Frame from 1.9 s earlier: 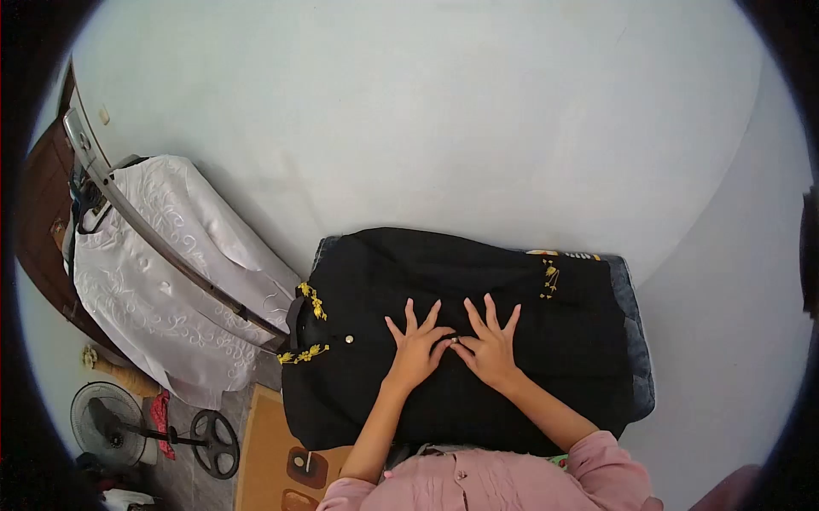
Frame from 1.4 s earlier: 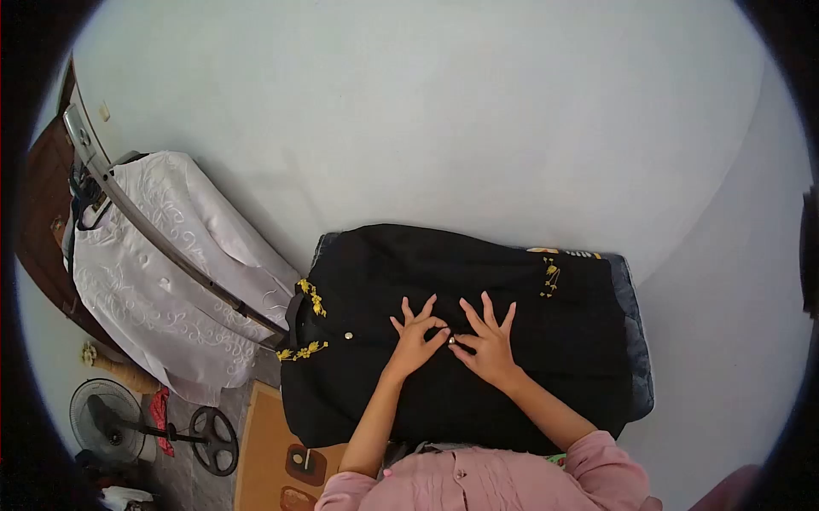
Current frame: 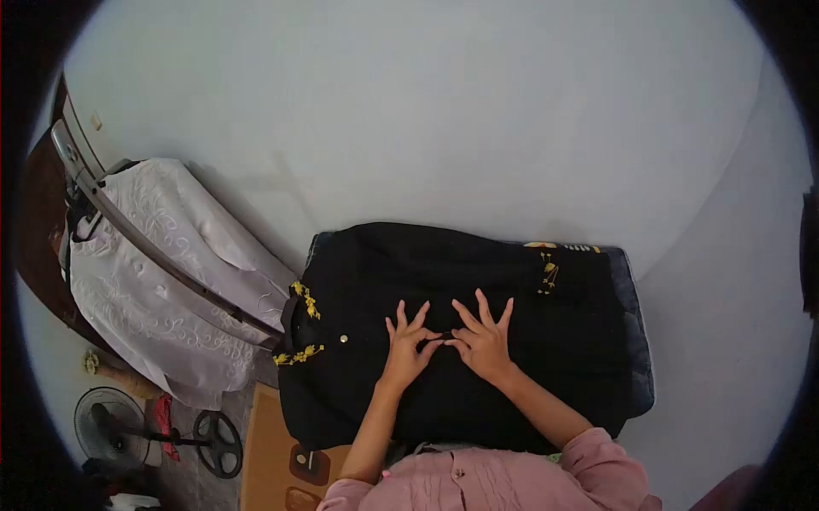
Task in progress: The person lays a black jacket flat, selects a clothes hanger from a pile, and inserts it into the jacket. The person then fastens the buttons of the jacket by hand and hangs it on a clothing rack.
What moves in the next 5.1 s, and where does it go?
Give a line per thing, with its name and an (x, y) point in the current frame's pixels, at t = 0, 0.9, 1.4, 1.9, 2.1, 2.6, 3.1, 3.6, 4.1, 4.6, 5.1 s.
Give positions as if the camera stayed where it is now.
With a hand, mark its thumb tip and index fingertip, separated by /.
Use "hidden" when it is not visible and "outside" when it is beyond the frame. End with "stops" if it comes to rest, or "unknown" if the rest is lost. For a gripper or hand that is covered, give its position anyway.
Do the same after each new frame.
black jacket with gold embroidery: (452, 337) (464, 346) (471, 343) (477, 344) (477, 340) (470, 340) (470, 334) stops
left hand: (441, 344)/(439, 338) (442, 353)/(443, 339) (489, 362)/(498, 338) (515, 341)/(513, 333) (509, 350)/(503, 340) (510, 330)/(502, 324) (503, 331)/(503, 326) (496, 337)/(503, 332) (493, 342)/(501, 337) (502, 343)/(513, 333) (497, 352)/(519, 333)
right hand: (453, 343)/(456, 334) (485, 370)/(482, 361) (596, 376)/(595, 345) (636, 332)/(626, 309) (600, 363)/(597, 347) (505, 351)/(513, 347) (502, 350)/(509, 343) (502, 346)/(510, 339) (502, 348)/(511, 338) (514, 349)/(515, 342) (534, 369)/(538, 358)

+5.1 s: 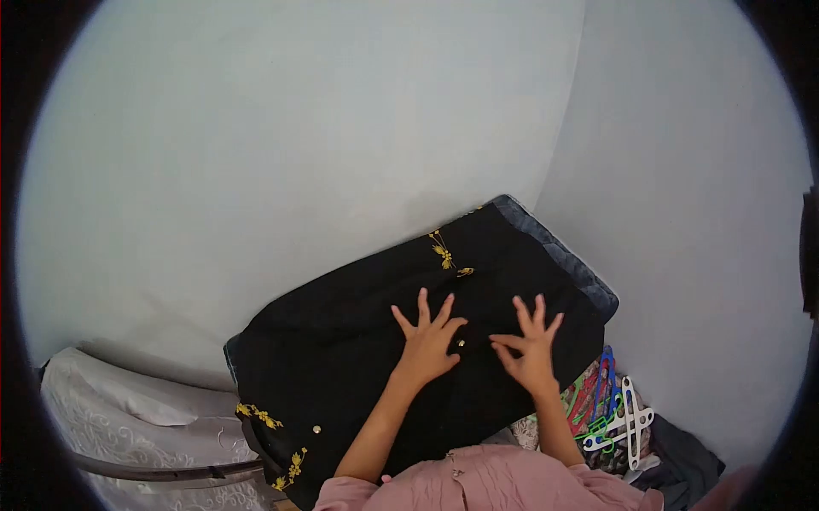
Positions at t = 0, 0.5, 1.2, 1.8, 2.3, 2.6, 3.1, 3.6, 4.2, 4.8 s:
left hand: (455, 357)/(463, 329) (487, 314)/(483, 311) (483, 313)/(484, 304) (490, 316)/(490, 311) (492, 314)/(491, 309) (492, 315)/(493, 309) (492, 324)/(493, 316) (494, 321)/(492, 308) (377, 442)/(330, 413) (345, 469)/(300, 460)
right hand: (498, 349)/(495, 339) (507, 330)/(510, 315) (498, 325)/(501, 314) (500, 320)/(503, 309) (500, 321)/(504, 313) (501, 320)/(507, 304) (510, 317)/(508, 311) (505, 321)/(505, 311) (518, 358)/(512, 326) (576, 311)/(578, 289)

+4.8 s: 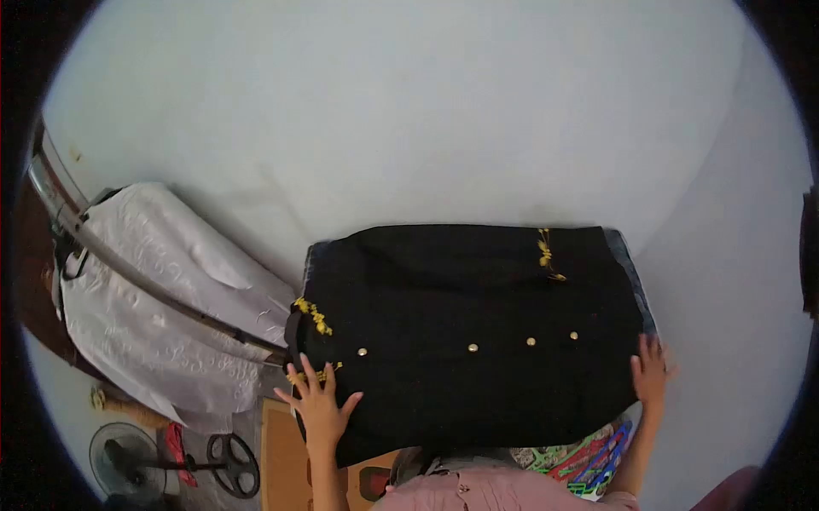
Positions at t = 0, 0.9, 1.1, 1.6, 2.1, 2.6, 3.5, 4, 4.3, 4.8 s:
black jacket with gold embroidery: (471, 340) (471, 340) (448, 326) (424, 354) (267, 431) outside (128, 437) (116, 325) (111, 318) (125, 327)
black hanger with metal hook: (292, 332) (292, 332) (295, 340) (254, 393) (157, 475) (142, 507) (74, 357) (75, 242) stops
left hand: (359, 395)/(325, 368) (305, 409)/(278, 403) (312, 420)/(294, 415) (290, 445)/(250, 422) (189, 489)/(164, 490) outside (83, 410)/(70, 396) (77, 286)/(69, 276) (104, 361)/(86, 363) (98, 383)/(100, 386)
right hand: (628, 364)/(640, 345) (334, 351)/(310, 329) (305, 337)/(287, 320) (270, 383)/(240, 371) (164, 462)/(144, 463) (145, 499)/(126, 494) (82, 349)/(69, 354) (84, 241)/(72, 240) (96, 271)/(85, 259) (178, 389)/(159, 379)

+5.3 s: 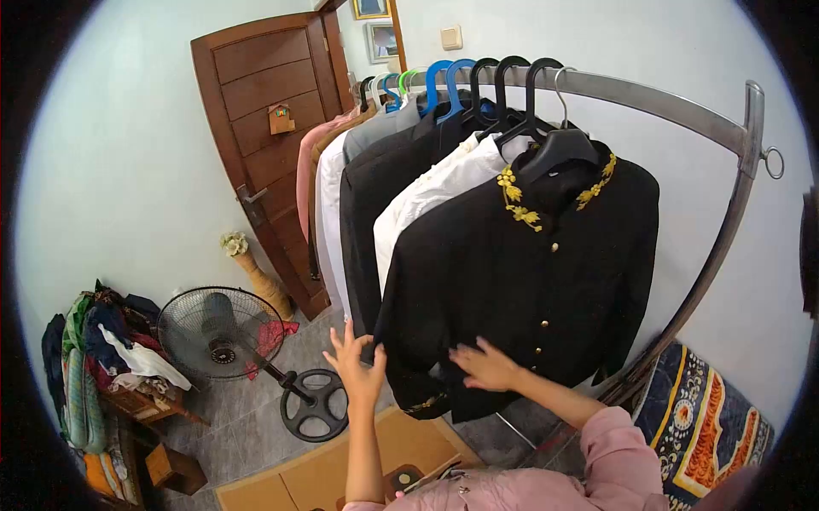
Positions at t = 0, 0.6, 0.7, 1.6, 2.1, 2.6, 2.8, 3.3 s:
left hand: (383, 352)/(372, 340) (363, 349)/(362, 347) (359, 350)/(359, 347) (522, 363)/(523, 339) (548, 352)/(551, 322) (531, 354)/(532, 324) (506, 344)/(499, 312) (488, 245)/(471, 204)
right hand: (466, 379)/(454, 357) (431, 417)/(432, 403) (427, 405)/(427, 390) (475, 371)/(477, 342) (557, 316)/(580, 304) (561, 251)/(573, 216) (583, 238)/(610, 216) (585, 191)/(617, 164)

